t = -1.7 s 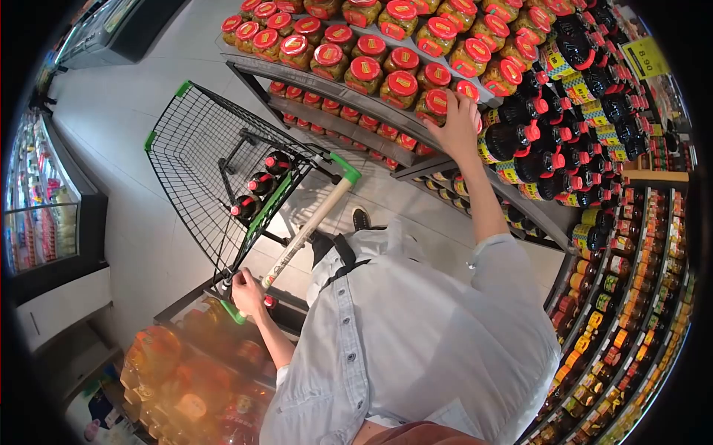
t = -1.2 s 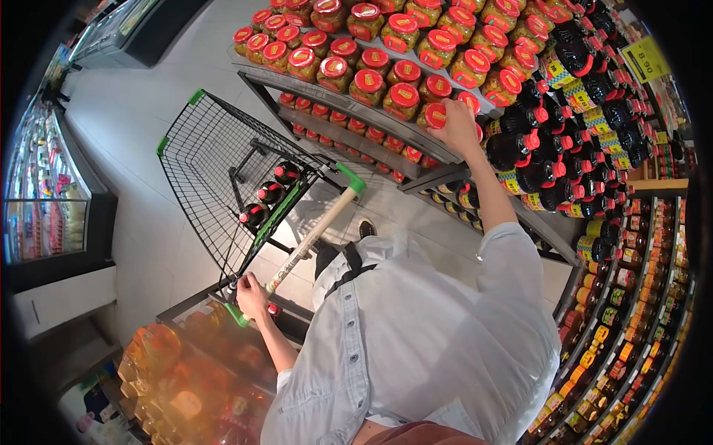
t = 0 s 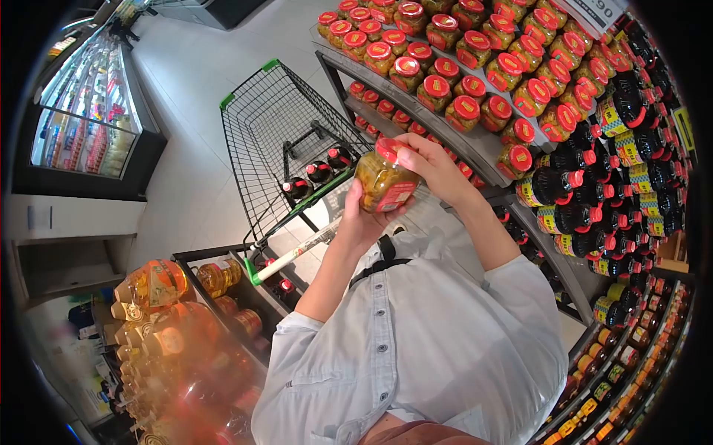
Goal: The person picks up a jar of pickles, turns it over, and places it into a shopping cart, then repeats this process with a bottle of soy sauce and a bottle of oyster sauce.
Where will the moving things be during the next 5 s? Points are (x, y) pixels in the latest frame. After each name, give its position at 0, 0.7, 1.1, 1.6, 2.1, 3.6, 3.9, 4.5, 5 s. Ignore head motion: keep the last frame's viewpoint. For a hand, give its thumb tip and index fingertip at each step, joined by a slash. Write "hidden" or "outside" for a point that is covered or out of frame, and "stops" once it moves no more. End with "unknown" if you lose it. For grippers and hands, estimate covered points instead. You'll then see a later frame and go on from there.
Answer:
red-lidded pickle jar: (385, 178) (378, 209) (357, 203) (272, 165) (285, 173) stops
red-lidded pickle jar: (462, 112) (462, 112) (462, 112) (462, 112) hidden (463, 109) (461, 113) (420, 177) (417, 179)
black wire shopping cart with green trim: (287, 156) (287, 156) (287, 156) (271, 154) (279, 154) (292, 154) stops
left hand: (350, 180)/(389, 173) (357, 236)/(374, 170) (363, 229)/(326, 191) (268, 240)/(260, 235) (280, 243)/(274, 238) (368, 220)/(363, 208) (373, 229)/(368, 217) (433, 206)/(395, 157) (427, 202)/(389, 160)
right hand: (394, 155)/(386, 147) (399, 239)/(371, 175) (358, 204)/(353, 176) (271, 173)/(267, 152) (289, 175)/(278, 169) (452, 121)/(476, 97) (452, 119)/(475, 104) (429, 160)/(428, 148) (425, 162)/(423, 148)

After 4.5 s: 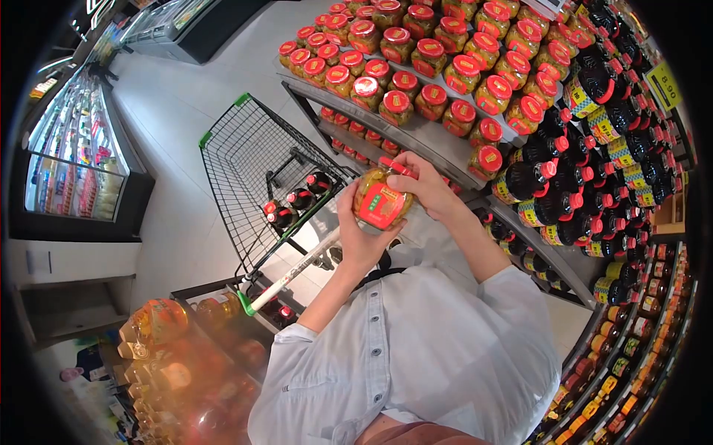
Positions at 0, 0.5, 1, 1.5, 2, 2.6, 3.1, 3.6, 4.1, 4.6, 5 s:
red-lidded pickle jar: (383, 197) (379, 199) (376, 201) (372, 211) (349, 209) (320, 222) (252, 196) (280, 196) stops
left hand: (400, 223)/(354, 183) (393, 220)/(346, 188) (337, 196)/(390, 198) (333, 198)/(381, 188) (343, 243)/(332, 187) (341, 240)/(290, 225) (261, 246)/(246, 238) (269, 258)/(258, 247) (268, 255)/(259, 245) (273, 248)/(264, 239) (368, 242)/(367, 229)
right hand: (387, 180)/(388, 168) (381, 184)/(381, 169) (374, 179)/(366, 166) (370, 243)/(359, 190) (383, 231)/(363, 168) (323, 228)/(314, 197) (257, 202)/(249, 185) (286, 199)/(275, 193) (271, 200)/(274, 193) (327, 185)/(334, 176) (399, 133)/(418, 107)

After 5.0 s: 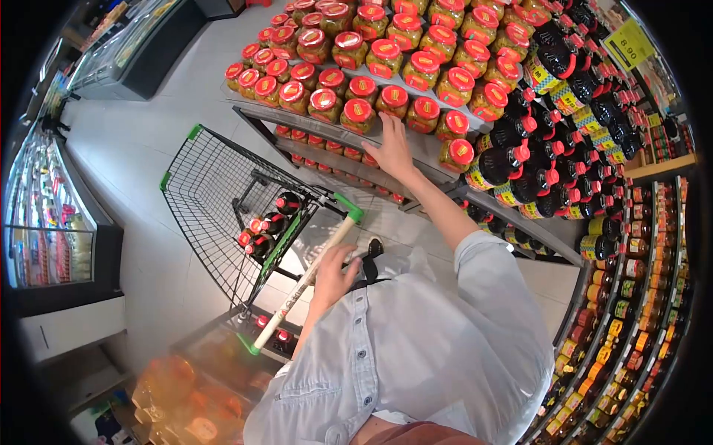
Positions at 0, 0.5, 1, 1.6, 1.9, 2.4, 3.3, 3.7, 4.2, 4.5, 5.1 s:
red-lidded pickle jar: (358, 116) (356, 114) (374, 168) (373, 201) (368, 203) (366, 218) (334, 229) (273, 251) (256, 205) (268, 207) (267, 208)
left hand: (358, 261)/(353, 248) (350, 263)/(342, 250) (374, 232)/(338, 197) (381, 227)/(358, 193) (334, 220)/(378, 202) (317, 218)/(370, 199) (354, 245)/(304, 229) (291, 264)/(250, 256) (261, 281)/(251, 274) (273, 283)/(260, 273) (271, 281)/(261, 274)
right hand: (366, 143)/(382, 113) (352, 128)/(365, 100) (378, 169)/(382, 145) (394, 197)/(381, 177) (367, 198)/(375, 180) (368, 249)/(373, 199) (343, 253)/(322, 202) (266, 268)/(255, 237) (259, 208)/(248, 199) (273, 208)/(260, 202) (259, 226)/(258, 218)

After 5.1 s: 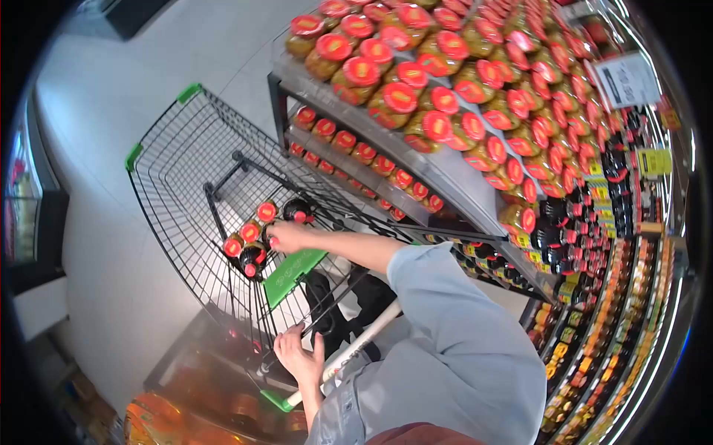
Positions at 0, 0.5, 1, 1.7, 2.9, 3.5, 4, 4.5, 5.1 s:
red-lidded pickle jar: (428, 130) (428, 130) (419, 126) (421, 128) (475, 281) (483, 309) (475, 304) (460, 315) (318, 279)
left hand: (318, 336)/(303, 328) (342, 324)/(331, 315) (405, 317)/(397, 308) (407, 320)/(396, 309) (493, 304)/(485, 292) (499, 367)/(490, 292) (458, 333)/(499, 294) (481, 359)/(449, 311) (328, 356)/(300, 353)
right hand: (274, 247)/(270, 234) (426, 295)/(425, 282) (439, 162)/(469, 129) (433, 156)/(458, 128) (506, 328)/(538, 292) (527, 342)/(524, 295) (507, 342)/(533, 301) (507, 337)/(484, 299) (323, 306)/(317, 260)

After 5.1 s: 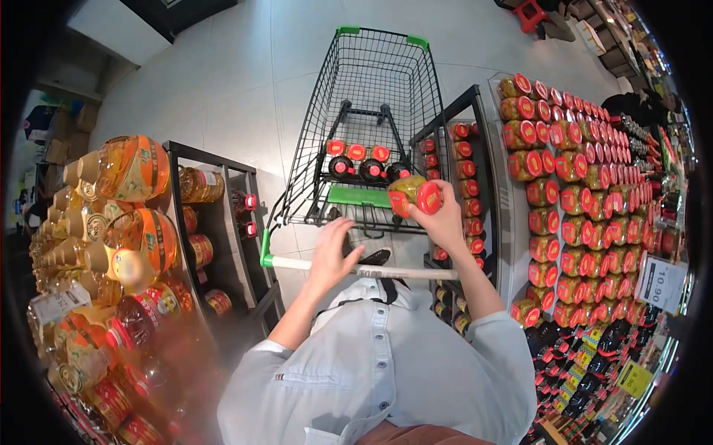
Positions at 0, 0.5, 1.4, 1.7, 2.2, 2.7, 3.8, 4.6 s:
red-lidded pickle jar: (414, 197) (400, 145) (401, 152) stops
red-lidded pickle jar: (572, 290) (572, 290) (572, 290) (572, 290) (572, 290) (574, 292) (506, 311) (498, 317)
black wire shopping cart with green trim: (365, 133) (365, 123) (395, 127) (413, 149) (479, 252) stops
left hand: (361, 248)/(351, 224) (324, 238)/(319, 223) (330, 237)/(326, 225) (329, 237)/(324, 226) (435, 290)/(442, 280) (436, 295)/(441, 286) (492, 330)/(519, 300) (477, 310)/(500, 309)
right hand: (409, 208)/(432, 183) (393, 149)/(408, 141) (395, 158)/(402, 152) (437, 249)/(436, 245) (549, 300)/(562, 304) (565, 291)/(586, 297) (519, 319)/(525, 297) (495, 343)/(526, 326)

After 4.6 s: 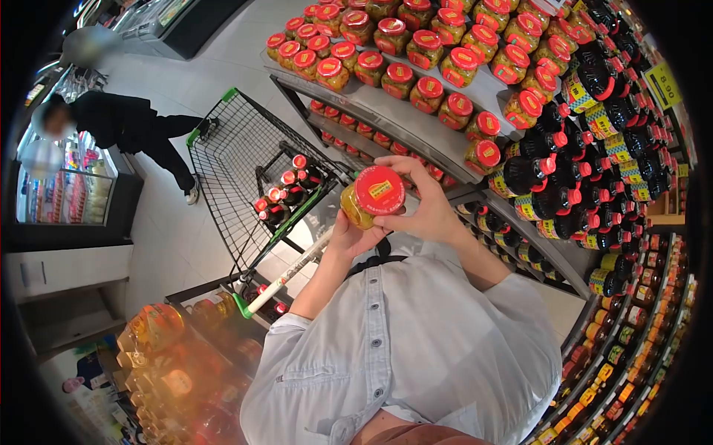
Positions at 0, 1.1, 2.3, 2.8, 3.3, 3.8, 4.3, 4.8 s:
red-lidded pickle jar: (373, 196) (377, 207) (246, 187) (249, 193) stops
black wire shopping cart with green trim: (265, 184) (265, 184) (191, 206) (205, 188) (201, 178) (246, 163) (264, 173) (264, 173)
left hand: (331, 213)/(384, 187) (331, 202)/(400, 205) (253, 266)/(238, 261) (258, 271)/(245, 263) (253, 268)/(246, 263) (264, 264)/(259, 260) (336, 226)/(332, 218) (336, 228)/(331, 220)
right hand: (377, 220)/(387, 173) (370, 187)/(377, 174) (242, 193)/(245, 173) (255, 195)/(244, 187) (257, 201)/(256, 191) (310, 213)/(311, 206) (453, 96)/(483, 85) (446, 76)/(476, 63)

